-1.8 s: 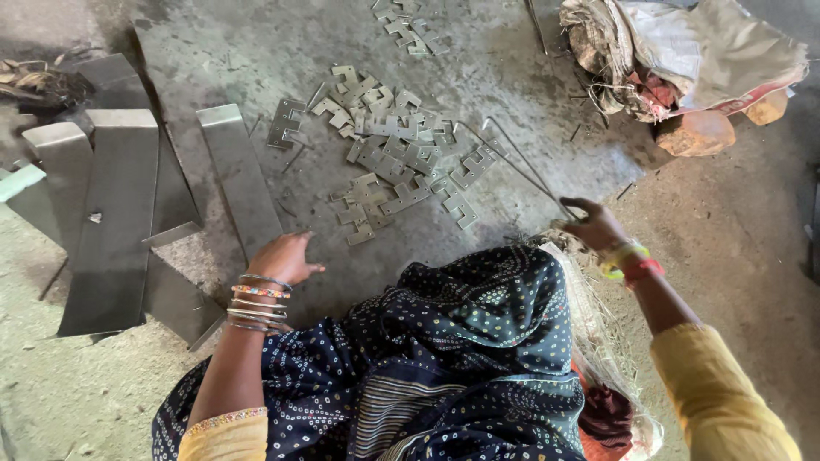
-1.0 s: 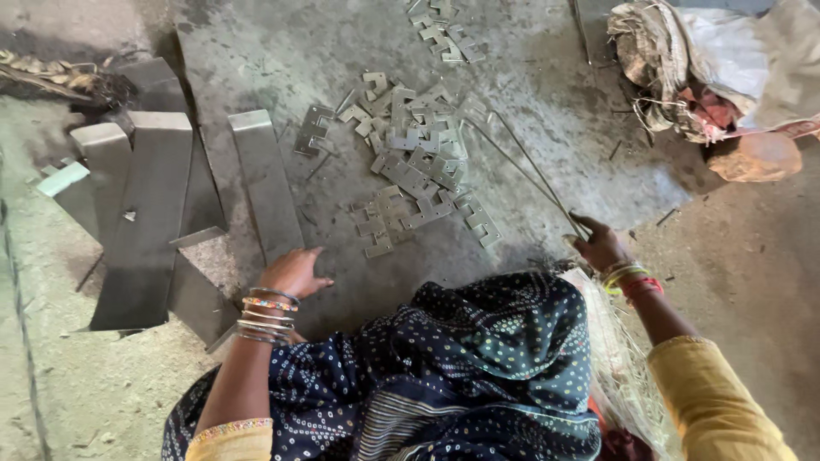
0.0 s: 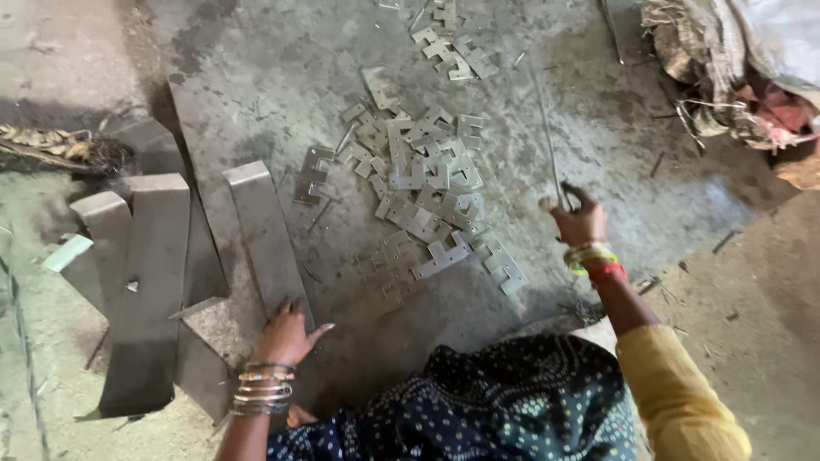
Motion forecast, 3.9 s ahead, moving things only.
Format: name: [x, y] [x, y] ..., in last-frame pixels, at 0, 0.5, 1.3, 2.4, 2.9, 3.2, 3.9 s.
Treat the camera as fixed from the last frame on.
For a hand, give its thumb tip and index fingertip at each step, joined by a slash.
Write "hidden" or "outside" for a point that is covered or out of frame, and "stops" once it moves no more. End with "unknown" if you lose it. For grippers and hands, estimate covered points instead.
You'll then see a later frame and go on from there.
bent wire tongs: [550, 147] [489, 7] [491, 60] [542, 155] [542, 178] [512, 223] [504, 250]
left hand: [330, 328]/[295, 299] [340, 342]/[289, 305] [345, 345]/[289, 299] [357, 375]/[337, 327] [353, 373]/[329, 326] [356, 375]/[333, 331] [346, 364]/[322, 323]
right hand: [547, 205]/[565, 187] [480, 49]/[501, 34] [504, 131]/[509, 112] [538, 213]/[561, 208] [518, 238]/[542, 223] [491, 295]/[505, 271] [480, 325]/[500, 294]

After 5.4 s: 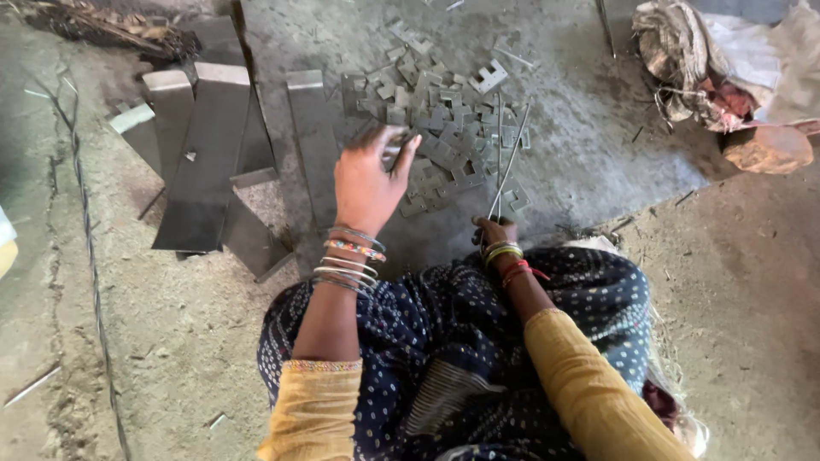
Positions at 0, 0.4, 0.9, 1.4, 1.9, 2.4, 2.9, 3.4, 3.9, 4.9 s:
bent wire tongs: [506, 166] [515, 167] [555, 169] stops
left hand: [417, 143]/[406, 137] [378, 149]/[370, 150] [405, 216]/[395, 207] [393, 271]/[388, 271] [433, 265]/[436, 264] [440, 258]/[439, 261] [421, 211]/[425, 199] [381, 157]/[378, 160] [309, 157]/[319, 170] [318, 158]/[322, 171]
right hand: [473, 216]/[477, 225] [480, 222]/[482, 225] [477, 209]/[486, 208] [580, 193]/[588, 184] [576, 194]/[581, 188] [579, 197]/[585, 190] [576, 201]/[583, 194] [564, 211]/[570, 203] [560, 215]/[567, 208] [557, 215]/[566, 209]

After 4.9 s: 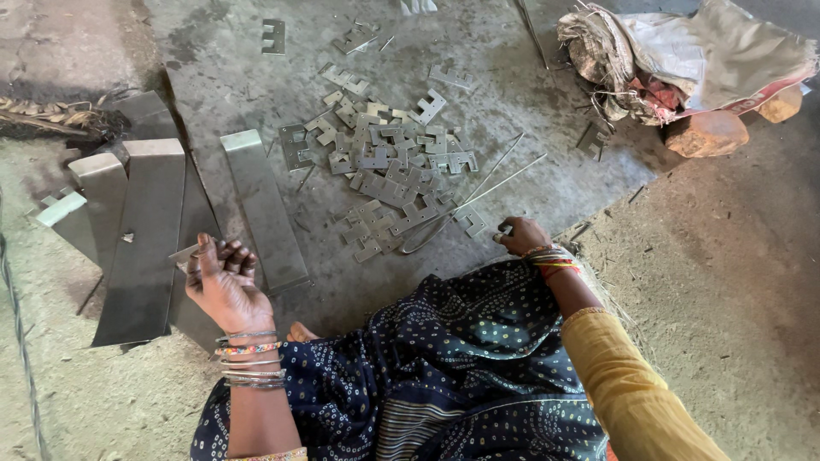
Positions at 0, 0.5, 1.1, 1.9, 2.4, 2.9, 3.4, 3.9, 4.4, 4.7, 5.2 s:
left hand: [203, 238]/[213, 249] [203, 237]/[213, 249] [205, 236]/[217, 247] [207, 237]/[216, 248] [212, 234]/[216, 246] [217, 234]/[217, 245] [220, 233]/[221, 251] [225, 233]/[220, 255] stops

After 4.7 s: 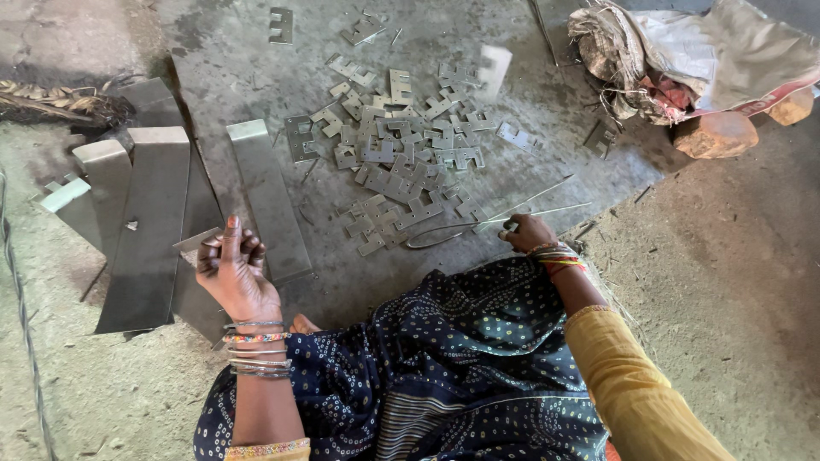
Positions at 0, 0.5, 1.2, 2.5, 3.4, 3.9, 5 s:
bent wire tongs: [495, 218] [495, 218] [495, 218] [565, 188] [604, 160] [592, 189] [521, 142]
E-shaped metal plate: [600, 137] [600, 137] [600, 137] [600, 137] [594, 140] [523, 124] hidden
E-shaped metal plate: [518, 136] [518, 136] [518, 136] [518, 136] [518, 136] [518, 136] [499, 148]
left hand: [232, 221]/[227, 242] [231, 221]/[226, 240] [200, 208]/[204, 225] [212, 205]/[213, 218] [236, 205]/[235, 219] [227, 207]/[227, 219] [239, 212]/[239, 222]
right hand: [500, 234]/[508, 226] [501, 237]/[508, 226] [499, 240]/[506, 228] [530, 225]/[521, 225] [608, 217]/[608, 210] [610, 247]/[604, 231] [566, 204]/[560, 191]

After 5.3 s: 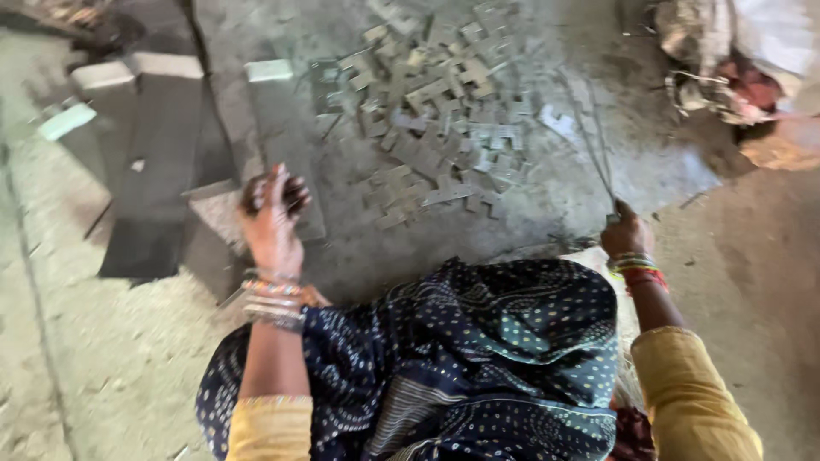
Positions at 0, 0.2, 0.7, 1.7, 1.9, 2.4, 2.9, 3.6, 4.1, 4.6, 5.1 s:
bent wire tongs: [594, 147] [586, 166] stops
stack of E-shaped metal plates: hidden hidden hidden hidden [365, 204] [337, 180] [347, 200] [343, 191] [317, 189] [329, 196] [357, 202]
E-shaped metal plate: [448, 191] [448, 191] [413, 200] hidden hidden hidden hidden hidden hidden hidden hidden
left hand: [278, 171]/[281, 179] [278, 164]/[290, 174] [321, 172]/[328, 184] [357, 185]/[363, 193] [335, 176]/[351, 175] [347, 191]/[331, 173] [350, 184]/[337, 168] [323, 171]/[325, 168] [298, 173]/[306, 168] [309, 174]/[319, 173] [332, 174]/[348, 177]
right hand: [606, 221]/[613, 200] [563, 221]/[585, 196] [446, 202]/[439, 186] [422, 207]/[424, 190] [422, 189]/[402, 172] [395, 202]/[405, 181] [383, 270]/[378, 238] [392, 173]/[385, 147] [402, 220]/[382, 212] [395, 225]/[410, 200] [413, 171]/[423, 151]

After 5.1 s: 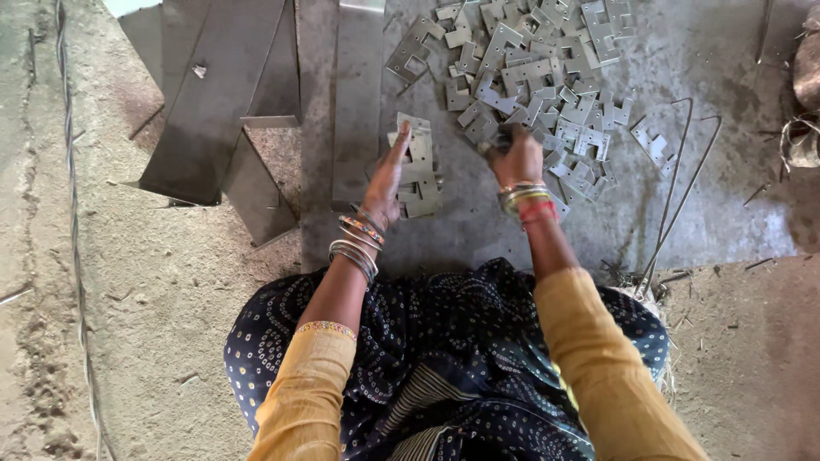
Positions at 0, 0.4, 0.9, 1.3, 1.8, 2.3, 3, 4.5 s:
left hand: [402, 131]/[412, 136] [406, 133]/[410, 134] [394, 124]/[388, 142] [388, 125]/[389, 113] [389, 127]/[391, 133] [396, 123]/[432, 141] [408, 126]/[405, 141] [427, 139]/[406, 134]
right hand: [481, 147]/[498, 128] [488, 156]/[498, 141] [480, 154]/[497, 128] [487, 149]/[485, 134] [504, 170]/[511, 150] [521, 171]/[518, 136] [541, 212]/[546, 184] [505, 160]/[505, 151]

